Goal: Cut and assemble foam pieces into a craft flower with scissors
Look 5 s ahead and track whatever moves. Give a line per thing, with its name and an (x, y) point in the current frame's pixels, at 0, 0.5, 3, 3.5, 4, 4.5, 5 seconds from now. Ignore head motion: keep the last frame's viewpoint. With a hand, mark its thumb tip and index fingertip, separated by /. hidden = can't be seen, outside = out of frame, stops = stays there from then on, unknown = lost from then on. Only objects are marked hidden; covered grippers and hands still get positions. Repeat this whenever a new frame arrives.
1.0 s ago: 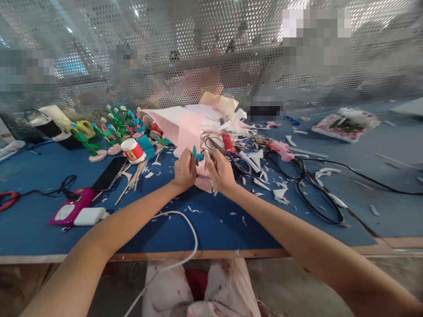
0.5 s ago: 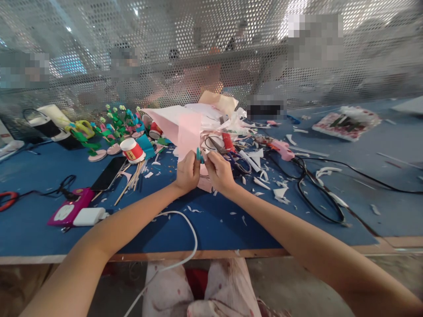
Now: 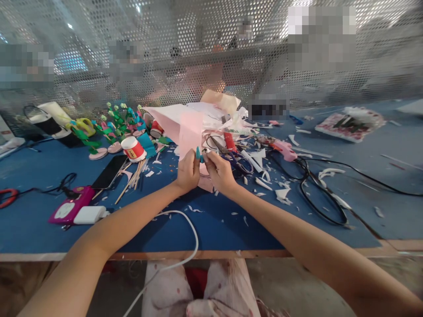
small teal foam flower: (202, 159) (201, 158) (200, 151) (199, 148) (190, 149) (183, 156) (176, 163)
left hand: (199, 157)/(200, 163) (196, 155)/(199, 162) (202, 152)/(200, 147) (197, 149)/(200, 145) (193, 150)/(191, 144) (189, 153)/(184, 148) (140, 174)/(132, 168)

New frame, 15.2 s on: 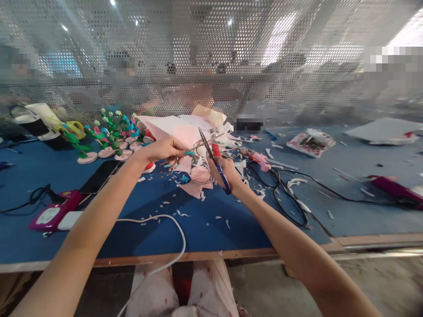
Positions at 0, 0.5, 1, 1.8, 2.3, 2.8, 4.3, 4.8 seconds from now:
left hand: (191, 157)/(188, 162) (193, 150)/(200, 151) (193, 156)/(202, 156) (190, 154)/(200, 154) (192, 156)/(201, 156) (188, 151)/(196, 153) (188, 153)/(195, 153) (188, 158)/(196, 157)

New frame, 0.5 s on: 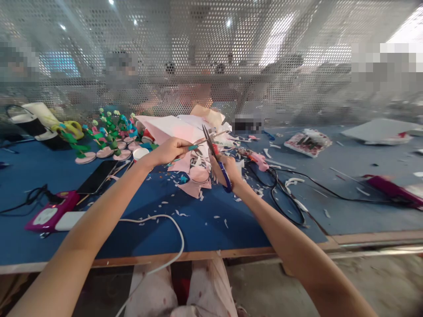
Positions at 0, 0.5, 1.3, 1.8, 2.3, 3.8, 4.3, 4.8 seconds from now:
wooden skewer: (201, 142) (204, 149) (203, 149) (203, 151) (202, 144) (202, 144) (200, 151) (201, 146)
teal foam leaf piece: (193, 148) (194, 155) (196, 154) (195, 157) (190, 150) stops
left hand: (191, 150)/(198, 151) (192, 156)/(200, 156) (189, 154)/(199, 155) (190, 157)/(200, 156) (186, 151)/(195, 153) (186, 153)/(194, 153) stops
right hand: (210, 156)/(215, 169) (208, 158)/(213, 167) (207, 158)/(212, 168) (207, 158)/(213, 167) (204, 159)/(213, 171) (204, 160)/(214, 172) (200, 163)/(211, 170) (203, 161)/(211, 171)

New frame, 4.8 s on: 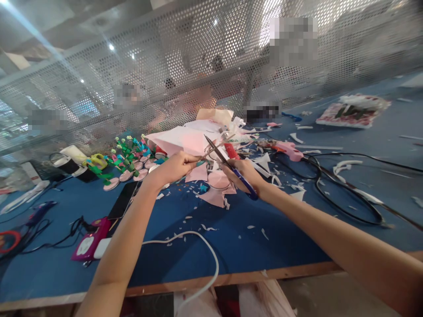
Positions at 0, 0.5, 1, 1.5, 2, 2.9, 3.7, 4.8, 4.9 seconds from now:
wooden skewer: (211, 151) (213, 153) (213, 154) (214, 157) (209, 149) (216, 160) (212, 157) (215, 156) (209, 149)
teal foam leaf piece: (201, 162) (204, 164) (203, 163) (205, 166) (200, 160) (208, 167) (204, 164) (207, 165) (201, 159)
left hand: (199, 164)/(206, 162) (202, 165)/(210, 165) (201, 165)/(208, 165) (204, 167)/(212, 166) (197, 163)/(204, 161) (205, 171)/(217, 167) (202, 166)/(210, 164) (203, 165)/(212, 163) (199, 162)/(206, 159)

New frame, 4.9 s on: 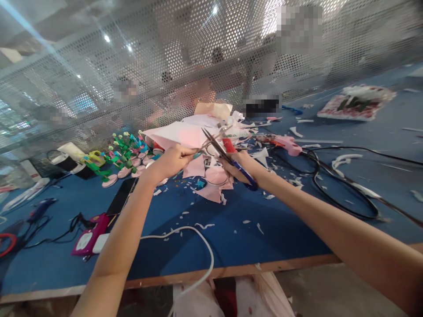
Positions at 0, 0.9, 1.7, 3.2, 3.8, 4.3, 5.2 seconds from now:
wooden skewer: (206, 145) (206, 145) (211, 149) (213, 155) stops
teal foam leaf piece: (197, 155) (196, 155) (200, 159) (205, 163) stops
left hand: (195, 158)/(202, 155) (192, 158)/(198, 155) (196, 162)/(205, 158) (202, 165)/(211, 161) (201, 164)/(211, 161) (198, 162)/(206, 158) (206, 162)/(213, 161)
right hand: (215, 160)/(227, 171) (215, 163)/(224, 170) (214, 166)/(227, 172) (217, 166)/(232, 172) (219, 165)/(230, 172) (218, 165)/(234, 171) (222, 166)/(232, 172)

